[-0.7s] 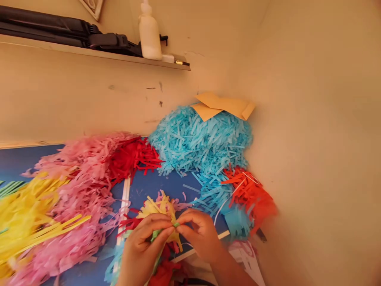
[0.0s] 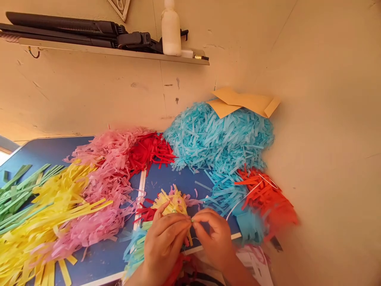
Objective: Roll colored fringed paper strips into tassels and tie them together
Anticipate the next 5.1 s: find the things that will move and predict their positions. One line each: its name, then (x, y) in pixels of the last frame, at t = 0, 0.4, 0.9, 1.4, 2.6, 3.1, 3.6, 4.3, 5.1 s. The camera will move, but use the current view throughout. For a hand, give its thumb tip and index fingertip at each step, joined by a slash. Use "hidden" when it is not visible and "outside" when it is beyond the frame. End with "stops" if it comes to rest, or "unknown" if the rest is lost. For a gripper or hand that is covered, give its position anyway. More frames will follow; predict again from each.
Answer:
multicolored paper tassel bunch: (167, 222) (164, 222) hidden hidden outside outside outside (238, 285) outside
thin white ribbon: (238, 203) (238, 203) (237, 202) (244, 205) hidden hidden outside outside outside
right hand: (197, 221)/(191, 223) (197, 221)/(191, 223) (258, 178)/(254, 178) (268, 182)/(263, 183) unknown

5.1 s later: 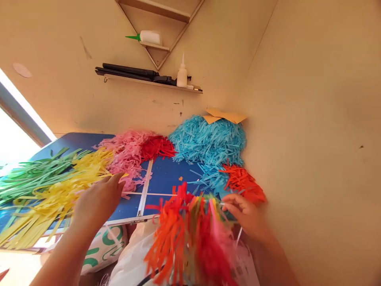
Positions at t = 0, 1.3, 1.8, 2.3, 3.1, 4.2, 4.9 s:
multicolored paper tassel bunch: (193, 234) (158, 258) (146, 274) (148, 241) (169, 242) (174, 216) (165, 233)
thin white ribbon: (152, 195) (274, 236) (154, 248) (165, 214) (185, 221) (185, 189) hidden
left hand: (127, 184)/(131, 181) (151, 232)/(149, 238) (150, 238)/(152, 240) (125, 257)/(126, 258) (156, 232)/(156, 235) (169, 191)/(170, 196) (174, 245)/(182, 211)

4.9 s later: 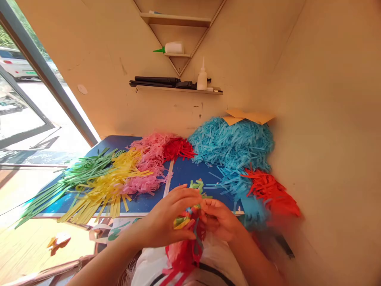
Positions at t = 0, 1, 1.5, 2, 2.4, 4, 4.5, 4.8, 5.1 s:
multicolored paper tassel bunch: (188, 234) (161, 235) (153, 244) (145, 253) (168, 244) hidden hidden hidden (197, 211)
thin white ribbon: hidden (187, 205) (180, 233) (171, 271) (192, 221) (180, 222) (175, 222) (161, 199) (186, 204)
left hand: (196, 247)/(203, 215) (170, 199)/(168, 208) unknown

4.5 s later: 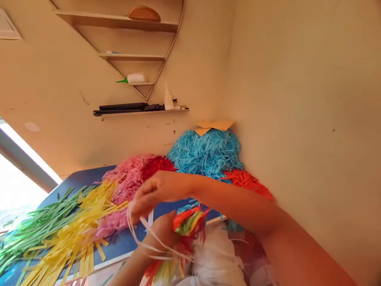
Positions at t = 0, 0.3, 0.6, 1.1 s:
multicolored paper tassel bunch: hidden hidden (184, 226) (160, 210)
thin white ribbon: (149, 242) (141, 225) (171, 222) (163, 205)
right hand: (133, 202)/(142, 211) (179, 188)/(185, 195) (163, 222)/(168, 220) (181, 206)/(166, 228)

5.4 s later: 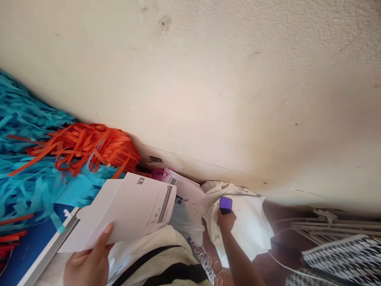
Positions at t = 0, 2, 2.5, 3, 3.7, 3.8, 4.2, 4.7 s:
white cardboard packaging sleeve: (125, 211) (129, 218) (101, 232) hidden hidden hidden hidden hidden
left hand: (114, 227)/(110, 229) (120, 235)/(116, 253) (51, 262)/(71, 241) unknown

